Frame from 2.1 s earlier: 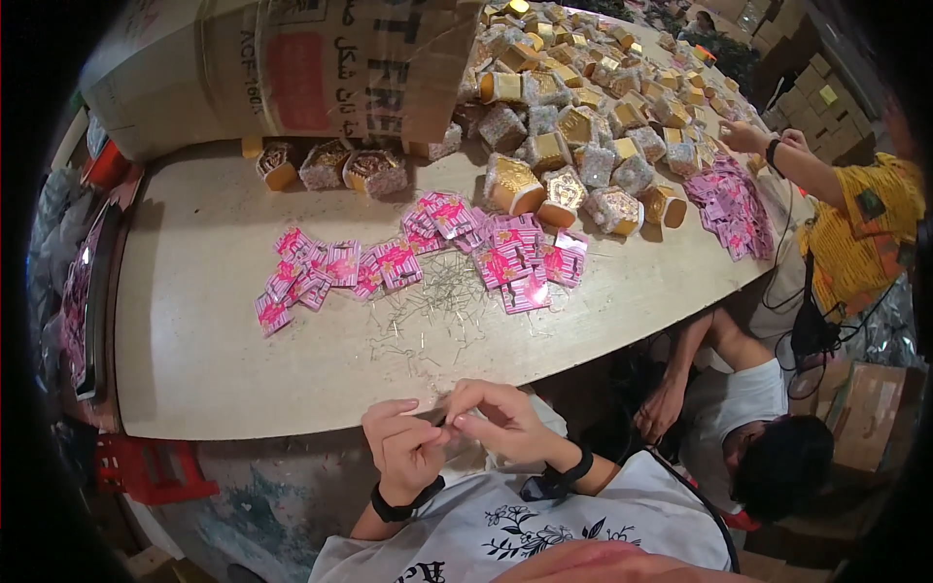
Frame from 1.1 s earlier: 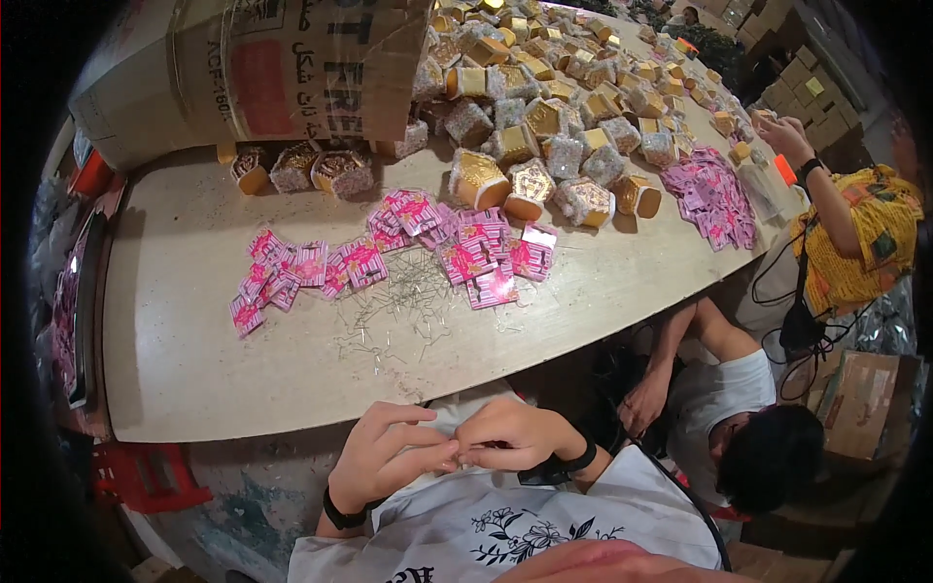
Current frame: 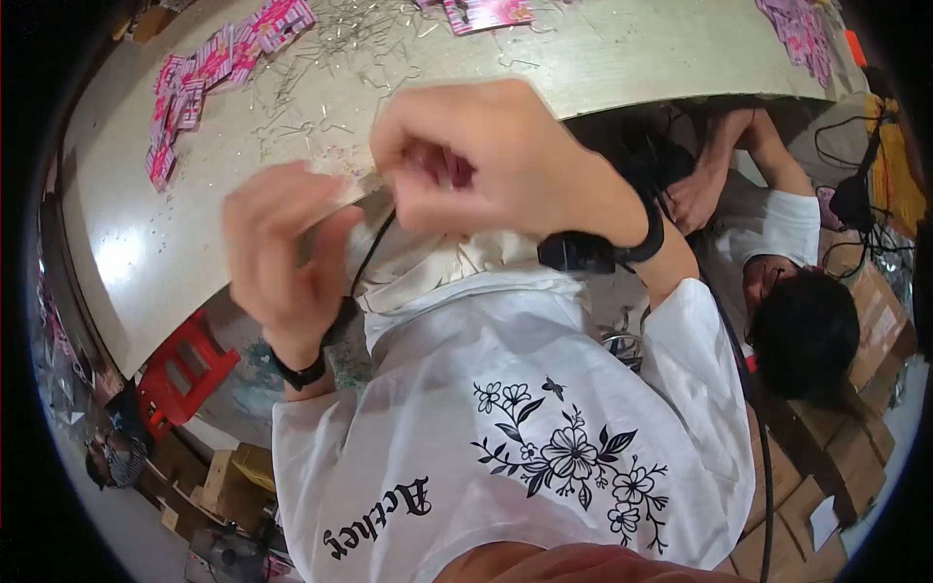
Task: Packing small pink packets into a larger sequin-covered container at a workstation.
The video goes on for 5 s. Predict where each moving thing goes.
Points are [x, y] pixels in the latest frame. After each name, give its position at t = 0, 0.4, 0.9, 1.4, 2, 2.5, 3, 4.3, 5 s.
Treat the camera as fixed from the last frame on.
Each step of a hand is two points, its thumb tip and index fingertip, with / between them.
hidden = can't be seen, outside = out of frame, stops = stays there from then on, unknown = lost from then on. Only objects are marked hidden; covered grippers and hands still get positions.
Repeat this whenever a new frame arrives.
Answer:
gold sequin-covered house ornament: outside outside outside outside [393, 297] [447, 270] [453, 262] [451, 246] [440, 245]
small pink packet: [449, 169] [489, 50] [506, 64] [515, 47] hidden hidden hidden hidden hidden
left hand: [354, 205]/[338, 181] [166, 180]/[146, 152] [171, 128]/[145, 77] outside [421, 304]/[329, 279] [447, 292]/[427, 243] [480, 295]/[447, 218] [440, 266]/[429, 234] [457, 271]/[422, 254]
right hand: [403, 193]/[396, 171] [438, 58]/[439, 45] [464, 74]/[468, 64] [460, 51]/[466, 47] [515, 135]/[504, 123] [518, 286]/[523, 279] [530, 267]/[525, 257] [526, 255]/[523, 250] [512, 272]/[504, 255]

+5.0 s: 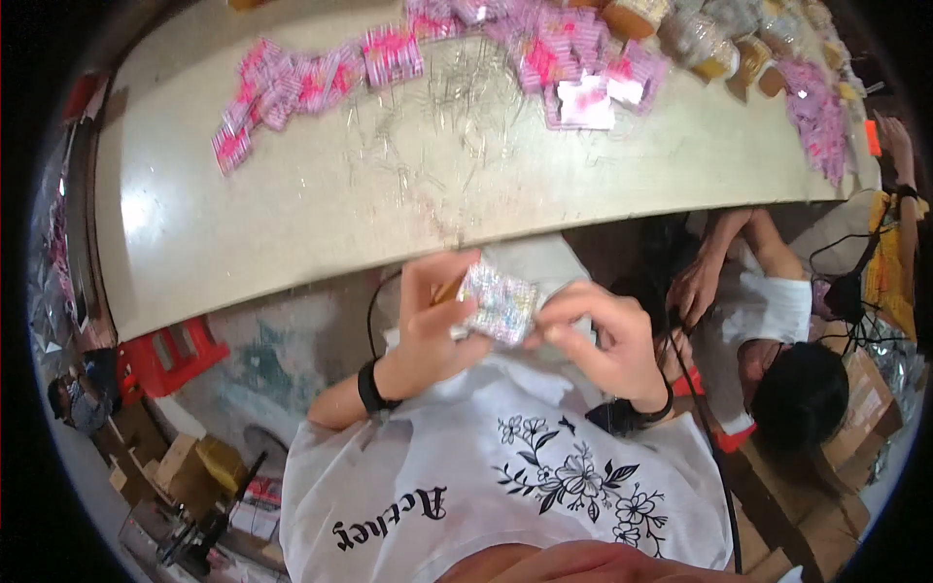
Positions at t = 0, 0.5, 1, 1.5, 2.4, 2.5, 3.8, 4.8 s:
gold sequin-covered house ornament: [755, 66] [755, 66] [755, 66] [755, 66] [441, 271] [422, 268] [267, 202] [267, 202]
left hand: [491, 325]/[476, 306] [501, 309]/[471, 292] [497, 218]/[486, 154] [489, 217]/[479, 168] [476, 303]/[428, 214] [463, 290]/[405, 210] [482, 216]/[455, 159] [448, 200]/[430, 172]
right hand: [546, 335]/[542, 320] [522, 326]/[504, 230] [874, 137]/[825, 30] [627, 92]/[628, 61] [478, 309]/[483, 276] [489, 295]/[489, 258] [660, 148]/[676, 130] [648, 129]/[654, 125]

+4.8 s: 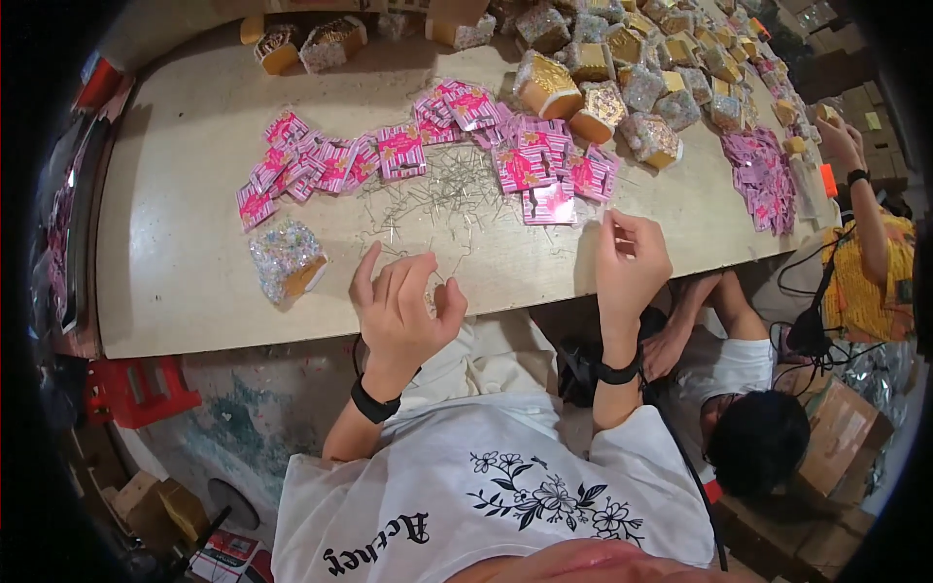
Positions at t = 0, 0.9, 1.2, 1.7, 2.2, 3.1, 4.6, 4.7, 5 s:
small pink packet: [550, 203] [590, 238] [593, 234] [589, 235] [589, 235] [589, 235] [506, 372] [506, 372] [517, 400]
left hand: [439, 279]/[428, 254] [466, 304]/[459, 267] [476, 290]/[480, 261] [473, 284]/[481, 260] [471, 337]/[487, 315] [419, 297]/[422, 275] [502, 389]/[505, 377] [502, 388]/[504, 376] [500, 384]/[493, 378]
right hand: [609, 216]/[614, 213] [644, 234]/[656, 238] [631, 260]/[637, 257] [630, 278]/[636, 275] [658, 282]/[667, 287] [640, 273]/[637, 264] [515, 373]/[513, 361] [517, 371]/[515, 355] [512, 379]/[513, 385]

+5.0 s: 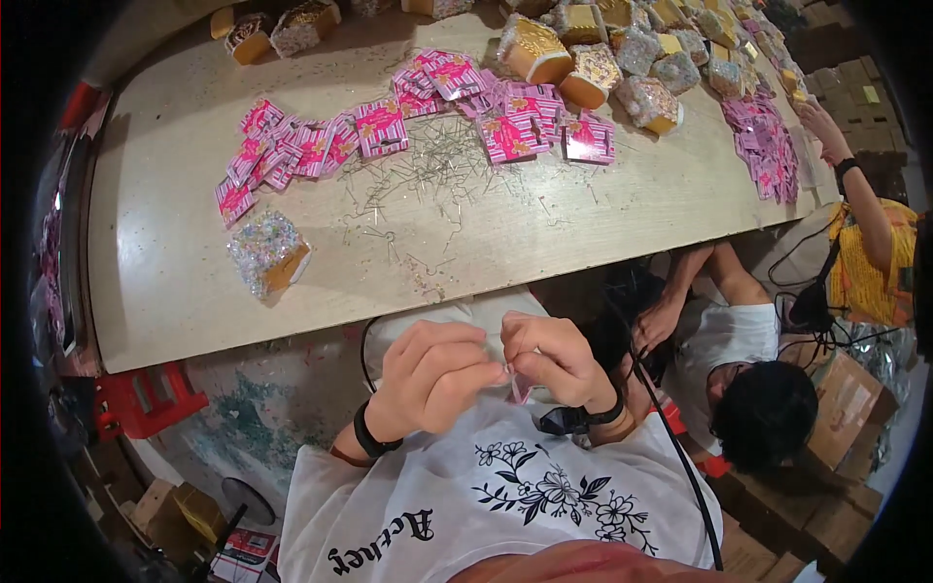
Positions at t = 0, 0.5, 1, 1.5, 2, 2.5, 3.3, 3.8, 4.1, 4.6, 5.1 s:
gold sequin-covered house ornament: [268, 254] [268, 254] [268, 254] [268, 254] [222, 275] [378, 266] [416, 255] [414, 253] [398, 247] [397, 257] [429, 258]
small pink packet: [519, 385] [522, 381] [525, 378] [519, 360] [514, 344] [513, 327] [451, 294] [454, 293] [468, 296] hidden hidden
left hand: [501, 369]/[492, 364] [485, 391]/[501, 377] [485, 349]/[479, 338] [482, 332]/[462, 346] [317, 248]/[217, 244] [408, 274]/[334, 243] [435, 276]/[417, 238] [431, 273]/[426, 236] [419, 260]/[424, 229] [420, 273]/[416, 251] [439, 259]/[373, 229]
right hand: [513, 363]/[515, 369] [510, 399]/[512, 393] [501, 342]/[496, 336] [493, 342]/[491, 333] [510, 309]/[508, 301] [513, 307]/[514, 302] [463, 291]/[467, 279] [468, 286]/[467, 274] [477, 281]/[470, 253] [468, 300]/[461, 280] [459, 292]/[431, 205]

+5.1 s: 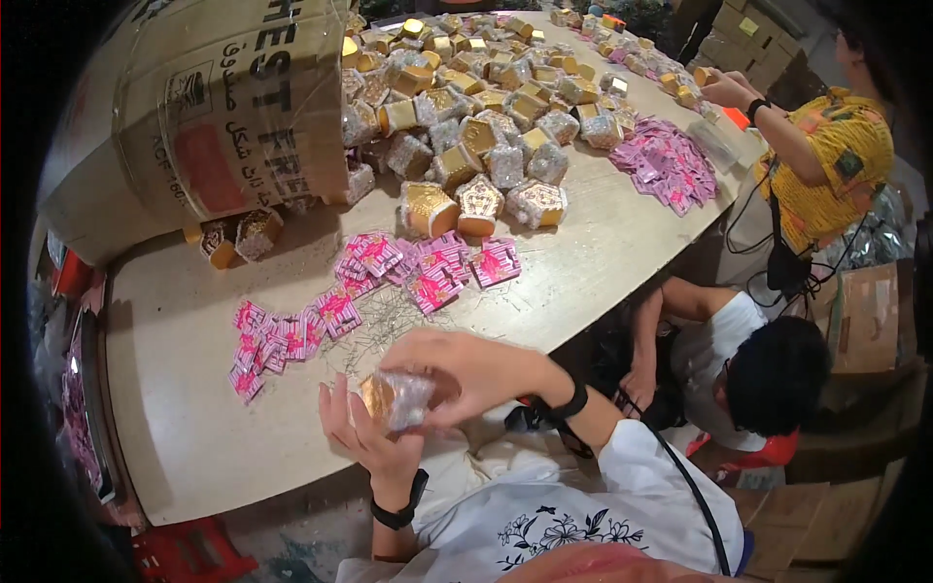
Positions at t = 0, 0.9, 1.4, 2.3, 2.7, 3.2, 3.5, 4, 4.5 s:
gold sequin-covered house ornament: [478, 206] [478, 206] [478, 206] [475, 225] [407, 400] [320, 415] stops
small pink packet: [245, 382] [245, 382] [245, 382] [245, 382] [245, 382] [245, 382] [245, 382] [245, 382] [253, 421]
small pink packet: [496, 264] [478, 281] [467, 291] [473, 303] stops
left hand: [411, 398]/[348, 389] [397, 392]/[374, 372] [398, 394]/[383, 376] [404, 390]/[398, 380] [441, 422]/[376, 389] [351, 425]/[297, 429] [337, 432]/[282, 427] [261, 414]/[233, 384] [270, 425]/[252, 418]
right hand: [429, 418]/[386, 362] [452, 298]/[447, 258] [475, 321]/[457, 283] [467, 254]/[504, 241] [441, 426]/[438, 405] [450, 413]/[423, 374] [469, 412]/[443, 389] [486, 399]/[474, 400] [467, 384]/[463, 380]

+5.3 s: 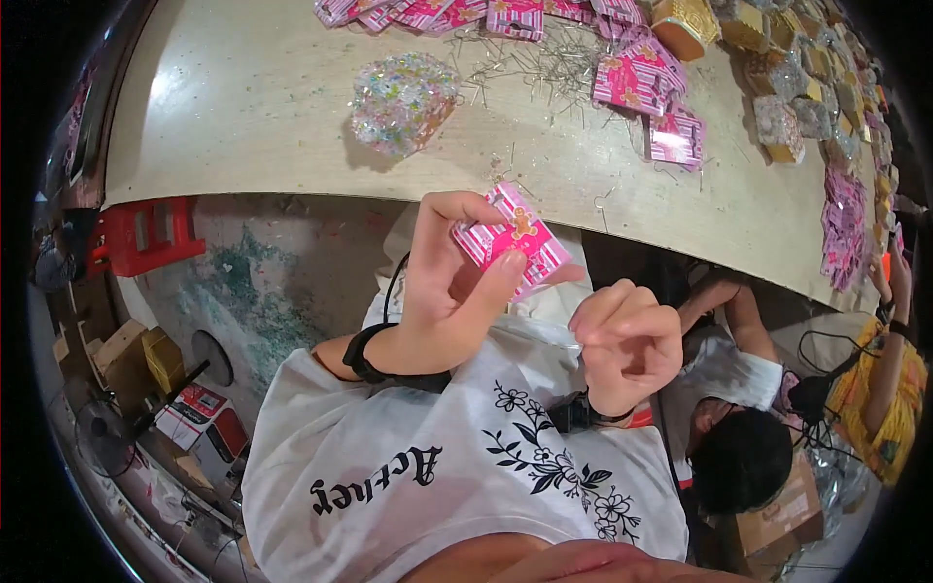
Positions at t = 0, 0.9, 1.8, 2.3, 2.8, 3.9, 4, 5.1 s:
gold sequin-covered house ornament: [404, 103] [404, 103] [404, 103] [404, 103] [404, 103] [507, 164] [507, 164] [490, 149]
small pink packet: [510, 240] [548, 323] [532, 357] [500, 352] [486, 334] hidden hidden hidden
left hand: [506, 255]/[496, 213] [520, 331]/[532, 333] [483, 312]/[506, 298] [475, 296]/[473, 291] [489, 312]/[480, 307] [531, 193]/[520, 144] [531, 193]/[521, 144] [486, 172]/[537, 156]
right hand: [578, 349]/[617, 325] [626, 289]/[622, 273] [521, 308]/[514, 306] [516, 310]/[510, 300] [500, 307]/[505, 301] [566, 191]/[577, 185] [563, 190]/[576, 184] [573, 199]/[573, 156]

